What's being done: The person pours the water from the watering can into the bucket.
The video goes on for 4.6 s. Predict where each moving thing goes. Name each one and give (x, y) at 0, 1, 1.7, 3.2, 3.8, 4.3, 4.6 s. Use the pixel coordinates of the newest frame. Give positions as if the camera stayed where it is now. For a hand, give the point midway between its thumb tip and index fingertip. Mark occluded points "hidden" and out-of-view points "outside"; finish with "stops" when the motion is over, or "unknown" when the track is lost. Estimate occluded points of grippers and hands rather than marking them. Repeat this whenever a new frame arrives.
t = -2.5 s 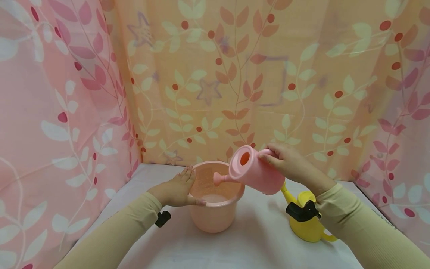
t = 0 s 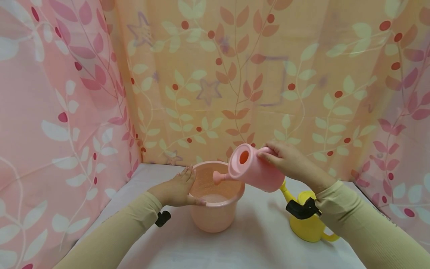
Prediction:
right hand: (260, 159) (259, 159) (256, 160) (247, 161) stops

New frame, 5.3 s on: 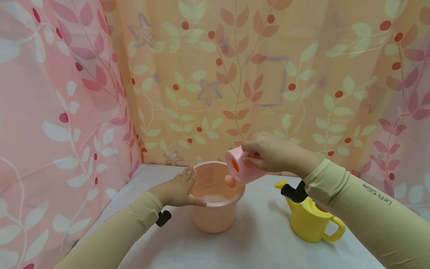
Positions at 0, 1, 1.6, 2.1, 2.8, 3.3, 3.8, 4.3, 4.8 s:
pink watering can: (249, 166) (249, 167) (249, 167) (249, 167) (258, 166) (266, 168) (268, 171) (268, 173) (270, 177)
right hand: (248, 160) (251, 160) (252, 161) (252, 161) (258, 159) (268, 157) (275, 159) (280, 161) (288, 167)

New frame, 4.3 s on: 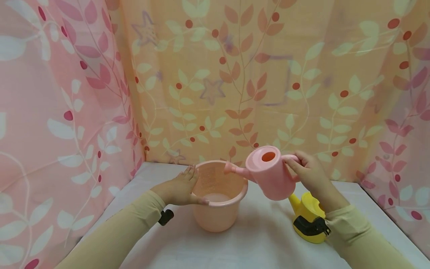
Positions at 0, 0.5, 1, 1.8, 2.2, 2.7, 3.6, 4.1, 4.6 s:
pink watering can: (271, 173) (273, 177) (278, 181) (288, 188) (293, 192) (293, 197) (289, 209) (285, 217) (283, 223)
right hand: (283, 161) (291, 168) (299, 174) (312, 183) (318, 189) (316, 194) (312, 210) (308, 217) (304, 221)

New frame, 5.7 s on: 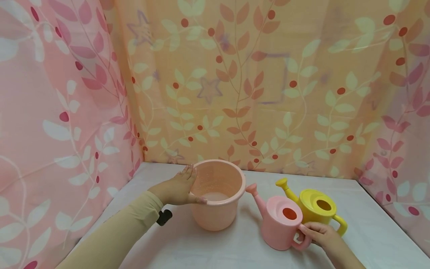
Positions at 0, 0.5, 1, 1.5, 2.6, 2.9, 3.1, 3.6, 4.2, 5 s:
right hand: (300, 231) (301, 229) (313, 221) (325, 209) (340, 220) (336, 223) (336, 224) (336, 226) (334, 224) (338, 218)

